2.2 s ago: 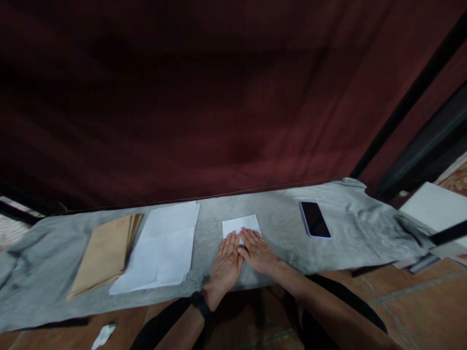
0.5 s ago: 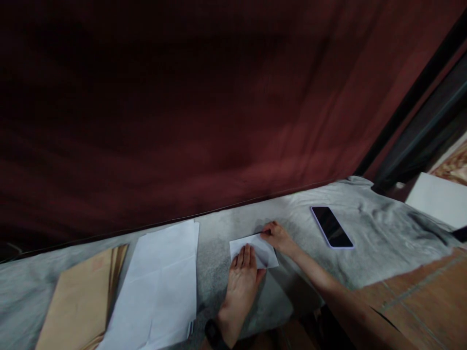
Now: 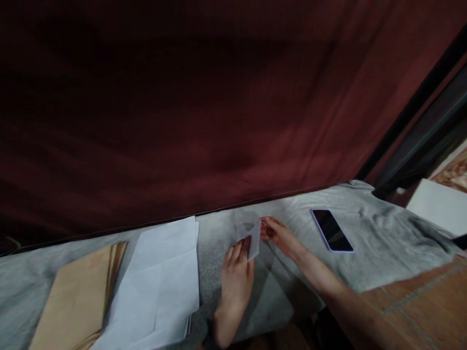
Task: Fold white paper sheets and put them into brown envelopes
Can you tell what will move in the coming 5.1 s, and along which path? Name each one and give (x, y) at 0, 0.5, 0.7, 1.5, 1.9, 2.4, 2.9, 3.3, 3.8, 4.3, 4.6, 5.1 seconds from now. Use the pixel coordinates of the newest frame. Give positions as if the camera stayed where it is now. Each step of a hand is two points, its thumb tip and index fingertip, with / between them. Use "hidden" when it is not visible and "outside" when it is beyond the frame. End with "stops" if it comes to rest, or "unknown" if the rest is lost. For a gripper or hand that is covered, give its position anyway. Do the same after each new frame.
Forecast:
small folded white paper: (249, 236) (242, 246) (243, 247) (247, 255) (249, 250) (244, 251) (245, 253) (245, 253) (244, 251) (245, 251) (244, 250) (243, 248)
left hand: (248, 254)/(250, 241) (214, 243)/(217, 235) (200, 263)/(205, 249) (227, 254)/(226, 240) (243, 256)/(240, 240) (248, 263)/(250, 243) (241, 264)/(233, 245) (242, 264)/(229, 246) (246, 269)/(244, 248) (237, 273)/(231, 252) (242, 267)/(239, 246) (241, 261)/(240, 242)
right hand: (267, 222)/(260, 224) (257, 239)/(258, 240) (259, 239)/(259, 238) (257, 241)/(255, 240) (259, 236)/(253, 236) (244, 256)/(239, 241) (251, 262)/(248, 242) (262, 260)/(262, 239) (254, 275)/(249, 253) (265, 270)/(262, 248) (260, 258)/(257, 243) (248, 258)/(246, 240)

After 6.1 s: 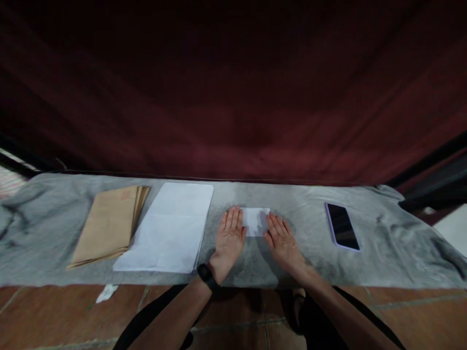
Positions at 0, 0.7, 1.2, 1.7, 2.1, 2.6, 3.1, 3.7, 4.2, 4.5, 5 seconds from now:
small folded white paper: (251, 222) (247, 224) (252, 222) (254, 220) (254, 221) (259, 212) (261, 212) (263, 220) (260, 229) stops
left hand: (245, 229)/(242, 212) (259, 246)/(254, 223) (245, 239)/(242, 221) (234, 239)/(247, 230) (235, 238)/(245, 231) (238, 221)/(232, 202) (249, 227)/(247, 218) (244, 222)/(240, 215) (239, 228)/(240, 214) (168, 208)/(149, 198) (117, 226)/(82, 234)
right hand: (266, 236)/(266, 218) (262, 250)/(263, 227) (268, 248)/(270, 226) (265, 246)/(269, 226) (268, 240)/(266, 224) (278, 228)/(268, 220) (267, 228)/(262, 226) (274, 222)/(275, 222) (274, 226)/(272, 225) (276, 229)/(276, 229) (278, 228)/(276, 228)

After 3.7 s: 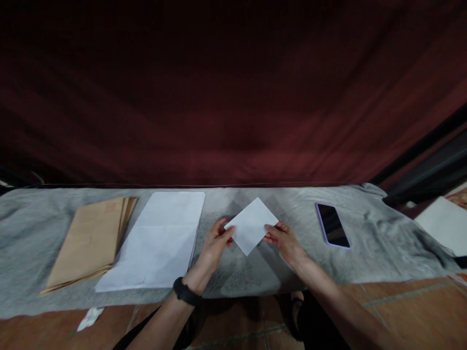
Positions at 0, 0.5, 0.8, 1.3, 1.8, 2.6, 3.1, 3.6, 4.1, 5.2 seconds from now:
small folded white paper: (252, 226) (250, 235) (252, 237) (253, 237) (255, 236) (274, 226) stops
brown envelope: (87, 239) (87, 239) (87, 239) (85, 236) (46, 195) (230, 218) (242, 234) (250, 239) (249, 237) (250, 244)
left hand: (236, 229)/(232, 222) (231, 235)/(232, 220) (157, 219)/(136, 210) (101, 242)/(60, 254) (65, 221)/(49, 217) (235, 230)/(231, 228) (251, 262)/(247, 221) (247, 272)/(247, 218) (245, 259)/(251, 222) (245, 263)/(254, 227)
right hand: (266, 227)/(267, 226) (267, 231)/(265, 230) (269, 233)/(269, 234) (271, 232)/(269, 232) (270, 227)/(269, 217) (253, 229)/(250, 227) (266, 231)/(264, 229) (268, 235)/(262, 231) unknown

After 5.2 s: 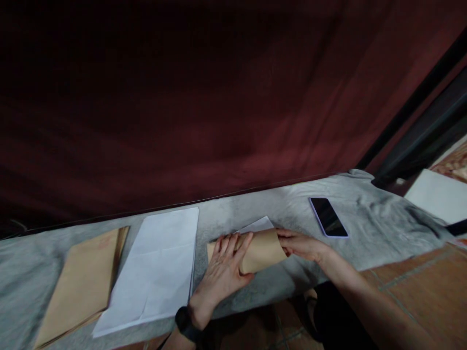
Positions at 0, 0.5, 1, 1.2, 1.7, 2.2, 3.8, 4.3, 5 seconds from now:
small folded white paper: (257, 227) (259, 238) (272, 204) (265, 214) (266, 218) (269, 219) hidden hidden hidden
brown envelope: (247, 253) (225, 246) (221, 244) (218, 242) (219, 241) (234, 240) (243, 213) (235, 220) (249, 228)
left hand: (248, 273)/(250, 235) (226, 265)/(224, 227) (223, 264)/(219, 226) (221, 260)/(217, 224) (222, 256)/(219, 222) (236, 258)/(231, 223) (230, 234)/(213, 222) (254, 241)/(250, 237) (246, 248)/(240, 241)
right hand: (273, 242)/(266, 239) (268, 236)/(270, 229) (285, 206)/(286, 208) (280, 211)/(281, 214) (275, 217)/(278, 220) (266, 221)/(263, 226) (268, 221)/(268, 223) (260, 232)/(259, 229) (270, 232)/(269, 232)

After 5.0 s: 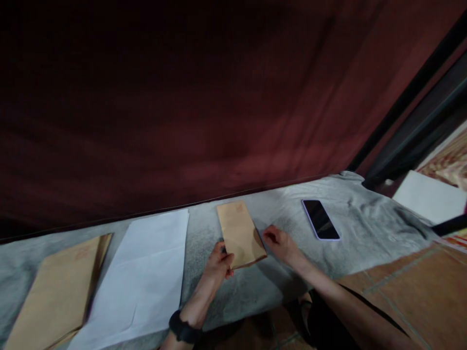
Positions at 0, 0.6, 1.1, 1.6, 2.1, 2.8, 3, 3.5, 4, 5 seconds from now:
left hand: (237, 255)/(231, 247) (236, 234)/(237, 221) (242, 231)/(243, 218) (244, 278)/(243, 258) (233, 273)/(243, 256) (230, 273)/(241, 257) (249, 265)/(250, 245) (249, 217)/(249, 205) (255, 269)/(256, 248) (234, 266)/(229, 244)
right hand: (262, 237)/(261, 237) (249, 261)/(241, 243) (249, 265)/(241, 246) (260, 265)/(249, 258) (245, 286)/(240, 260) (257, 281)/(255, 253) (255, 282)/(254, 253) (254, 284)/(254, 252) (257, 281)/(255, 254) (249, 272)/(248, 255)

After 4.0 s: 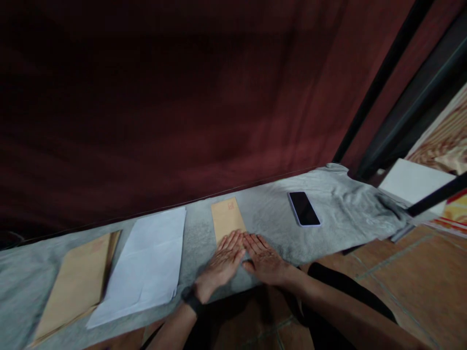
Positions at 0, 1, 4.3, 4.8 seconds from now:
brown envelope: (229, 226) (229, 226) (224, 237) (226, 235)
left hand: (242, 254)/(245, 237) (225, 253)/(221, 234) (217, 267)/(214, 259) (217, 266)/(216, 260)
right hand: (245, 264)/(243, 242) (237, 257)/(237, 243) (219, 277)/(214, 257) (228, 236)/(229, 223)

